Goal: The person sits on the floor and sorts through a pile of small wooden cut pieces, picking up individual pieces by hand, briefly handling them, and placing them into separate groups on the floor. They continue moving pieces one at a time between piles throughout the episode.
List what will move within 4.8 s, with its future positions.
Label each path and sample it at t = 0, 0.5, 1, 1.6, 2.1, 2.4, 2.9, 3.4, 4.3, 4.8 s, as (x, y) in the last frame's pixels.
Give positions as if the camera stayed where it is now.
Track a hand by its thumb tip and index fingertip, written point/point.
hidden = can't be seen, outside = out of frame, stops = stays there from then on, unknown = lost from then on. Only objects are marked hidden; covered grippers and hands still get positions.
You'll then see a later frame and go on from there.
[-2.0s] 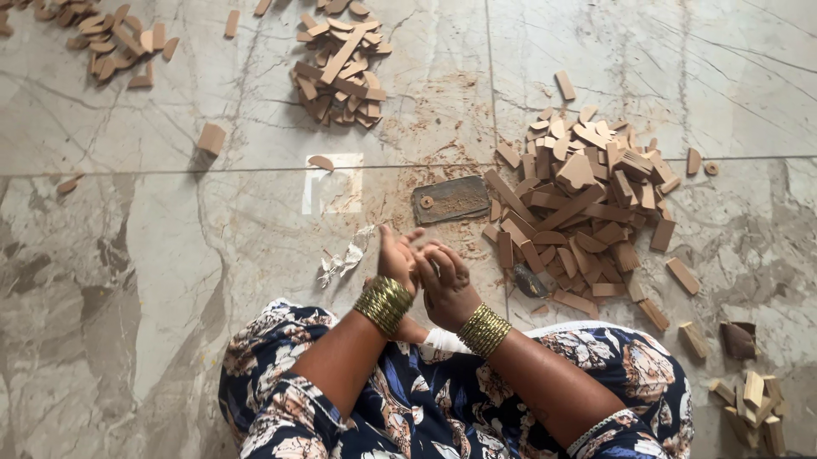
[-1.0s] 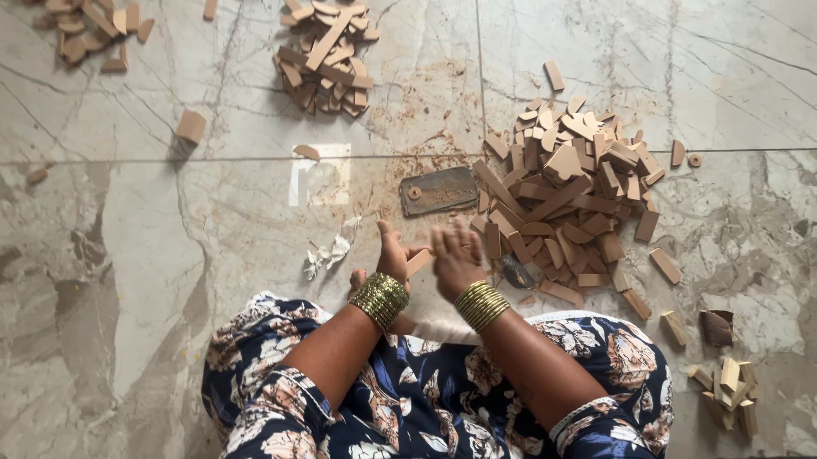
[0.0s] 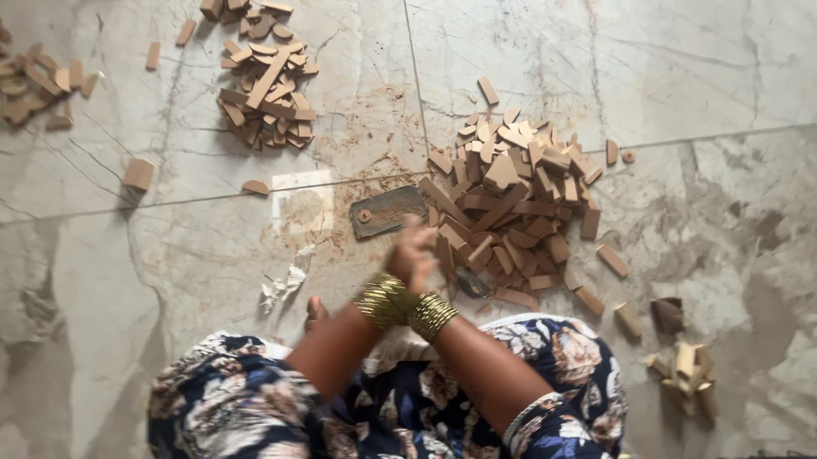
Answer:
half-round wooden piece: (255, 186) (255, 186) hidden hidden hidden hidden hidden hidden hidden (387, 260)
folded piece of sandpaper: hidden (395, 307) (405, 291) (418, 268) hidden hidden hidden hidden hidden hidden
left hand: (420, 232)/(419, 221) (257, 213)/(249, 203) (297, 203)/(294, 182) (315, 171)/(317, 160) (363, 221)/(403, 219) (390, 232)/(420, 226) (369, 208)/(408, 208) (390, 238)/(416, 233) (408, 269)/(414, 266) (383, 252)/(392, 260)
right hand: (386, 291)/(371, 268) (408, 329)/(386, 290) (428, 323)/(402, 281) (400, 266)/(401, 221) (386, 274)/(369, 241) (402, 248)/(393, 209) (393, 287)/(388, 239) (412, 266)/(397, 232) (401, 282)/(394, 243) (415, 267)/(397, 229)

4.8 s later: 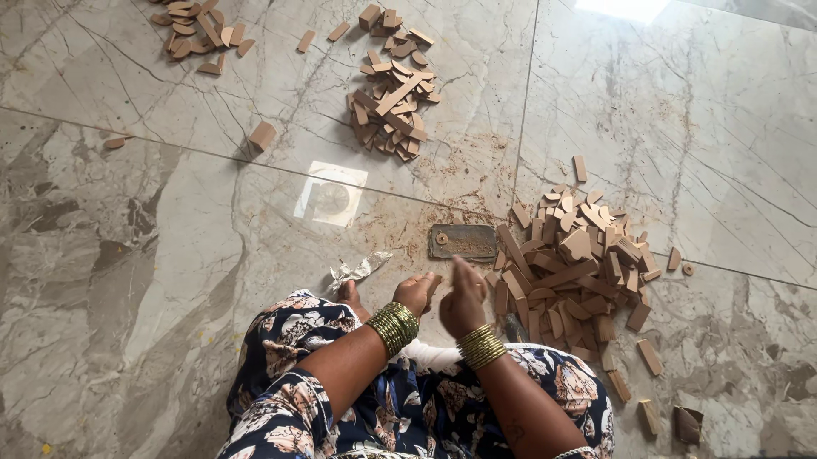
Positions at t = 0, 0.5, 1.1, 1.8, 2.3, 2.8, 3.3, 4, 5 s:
half-round wooden piece: (433, 280) (430, 283) (424, 276) (428, 281) (428, 284) (434, 280) (439, 275) hidden (432, 264)
left hand: (431, 272)/(435, 282) (427, 273)/(437, 280) (419, 269)/(433, 272) (413, 262)/(436, 285) (417, 262)/(442, 279) (424, 255)/(452, 268) (435, 267)/(450, 269) (444, 281)/(449, 296) (434, 263)/(437, 267)
right hand: (457, 296)/(455, 257) (460, 285)/(469, 245) (454, 291)/(456, 253) (448, 295)/(446, 263) (441, 294)/(441, 254) (438, 301)/(435, 262) (472, 289)/(474, 250) (459, 302)/(450, 260) (466, 294)/(457, 253)

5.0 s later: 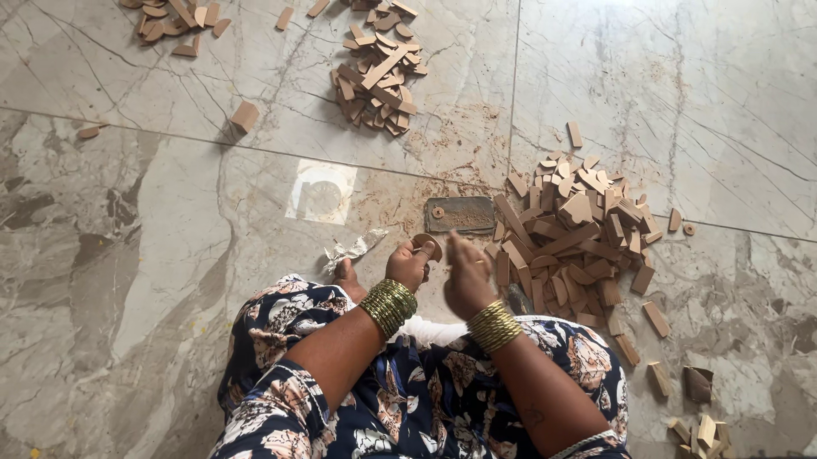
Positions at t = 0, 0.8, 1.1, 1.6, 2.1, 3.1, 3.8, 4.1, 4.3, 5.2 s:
folded piece of sandpaper: hidden hidden hidden hidden (407, 338) (424, 322) (418, 280) (441, 253) (470, 248) (494, 246)
bunch of small wooden pieces: (374, 99) (374, 99) (374, 99) (374, 99) (374, 107) (329, 157) (319, 202) stops
long wooden strip: (384, 66) (384, 66) (384, 66) (384, 66) (384, 66) (347, 122) (297, 173) (432, 201) (441, 238) (463, 246)
left hand: (429, 244)/(433, 247) (445, 262)/(443, 259) (428, 252)/(421, 247) (494, 256)/(494, 230) (397, 157)/(386, 128) (358, 194)/(339, 150) (299, 192)/(282, 158) (399, 244)/(412, 234) (419, 246)/(436, 256) (440, 251)/(449, 264)
right hand: (464, 272)/(453, 230) (453, 272)/(457, 233) (428, 306)/(419, 294) (421, 319)/(411, 307) (415, 351)/(401, 321) (426, 335)/(415, 313) (414, 283)/(411, 268) (428, 264)/(438, 236) (454, 259)/(471, 224) (491, 248)/(490, 239)

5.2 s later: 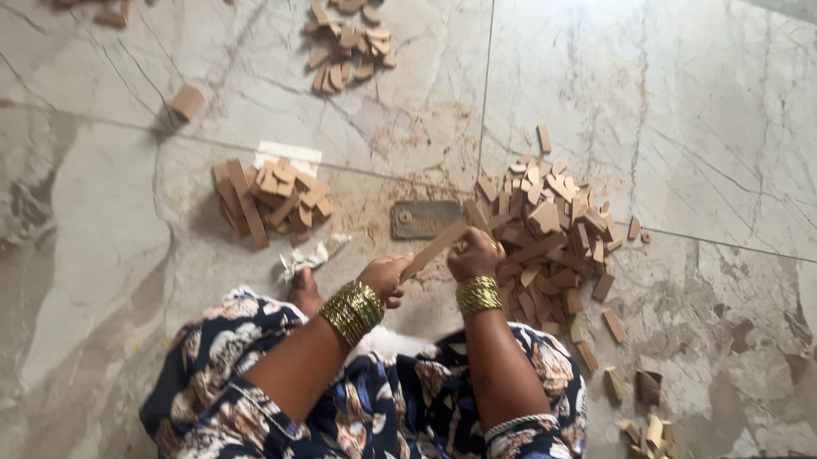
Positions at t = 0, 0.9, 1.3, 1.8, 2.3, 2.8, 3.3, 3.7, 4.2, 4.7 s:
long wooden strip: (431, 251) (440, 264) (422, 243) (435, 259) (440, 259) (433, 251) (426, 244) (429, 253) (433, 265) (437, 278)
left hand: (406, 251)/(415, 264) (419, 269)/(429, 272) (395, 258)/(406, 261) (426, 284)/(436, 257) (428, 279)/(433, 262) (426, 263)/(423, 241) (419, 253)/(419, 242) (425, 248)/(430, 243) (405, 239)/(409, 235) (446, 282)/(442, 277)
right hand: (457, 248)/(457, 238) (461, 229)/(445, 218) (405, 261)/(392, 247) (455, 229)/(448, 214) (460, 226)/(451, 214) (464, 228)/(457, 214) (442, 232)/(431, 217) (420, 260)/(416, 235) (395, 240)/(393, 212) (466, 265)/(462, 243)

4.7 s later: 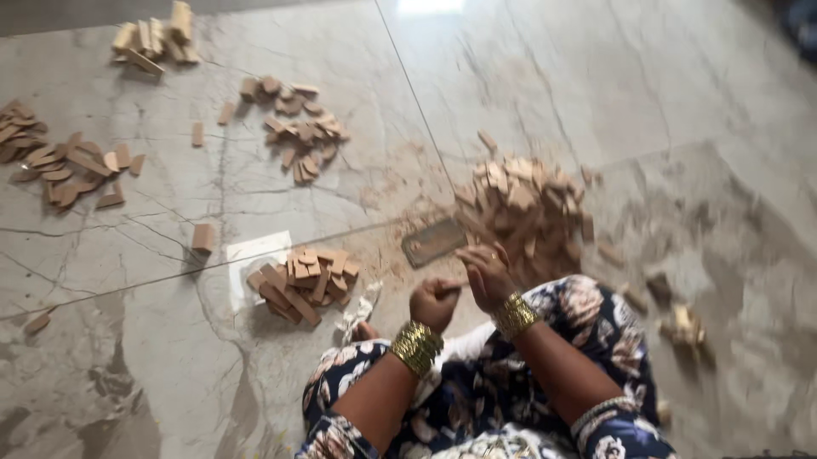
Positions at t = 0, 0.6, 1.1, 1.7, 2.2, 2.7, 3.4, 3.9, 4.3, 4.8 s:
long wooden strip: (453, 286) (433, 288) (430, 289) (437, 287) (420, 282) (430, 289) (444, 297) (513, 244) (519, 270) (519, 270)
long wooden strip: (291, 295) (291, 295) (291, 295) (291, 295) (291, 295) (291, 295) (291, 295) (291, 295) (291, 295) (270, 297)
left hand: (458, 288)/(453, 286) (407, 294)/(405, 290) (378, 295)/(414, 295) (386, 292)/(413, 291) (399, 286)/(411, 285) (423, 301)/(425, 297) (419, 315)/(424, 305) (460, 275)/(468, 248) (374, 306)/(388, 285) (279, 303)/(254, 317)
right hand: (469, 265)/(457, 251) (448, 262)/(439, 249) (421, 281)/(414, 270) (437, 262)/(429, 256) (423, 280)/(432, 291) (419, 297)/(414, 293) (456, 260)/(453, 269) (421, 274)/(408, 285) (411, 308)/(414, 319) (429, 308)/(430, 320)

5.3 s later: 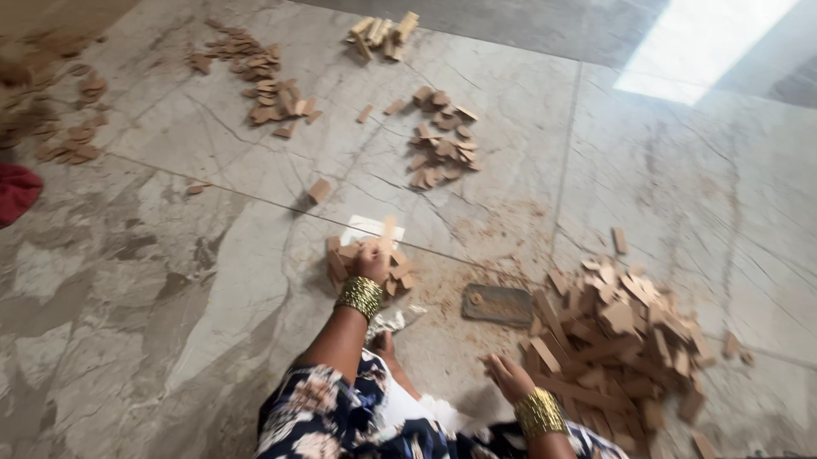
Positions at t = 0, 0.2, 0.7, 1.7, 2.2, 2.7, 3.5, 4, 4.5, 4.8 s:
folded piece of sandpaper: hidden hidden hidden (549, 344) (517, 353) (515, 349) (511, 344) (484, 352) (494, 348) hidden
long wooden strip: (384, 247) (466, 295) (508, 345) (522, 363) (497, 354) (505, 357) (513, 343) (495, 327) (477, 309) (552, 340)
left hand: (383, 235)/(385, 239) (458, 296)/(457, 302) (482, 327)/(492, 364) (501, 360)/(511, 363) (483, 328)/(498, 354) (491, 329)/(499, 358) (490, 347)/(484, 349) (477, 328)/(477, 325) (422, 280)/(424, 277) (494, 334)/(501, 334)
right hand: (485, 351)/(474, 354) (499, 335)/(496, 354) (488, 350)/(488, 328) (578, 325)/(551, 313) (552, 351)/(520, 324) (521, 331)/(510, 341) (497, 336)/(497, 343) (477, 348)/(485, 347) (484, 345)/(486, 359) (453, 353)/(458, 346)

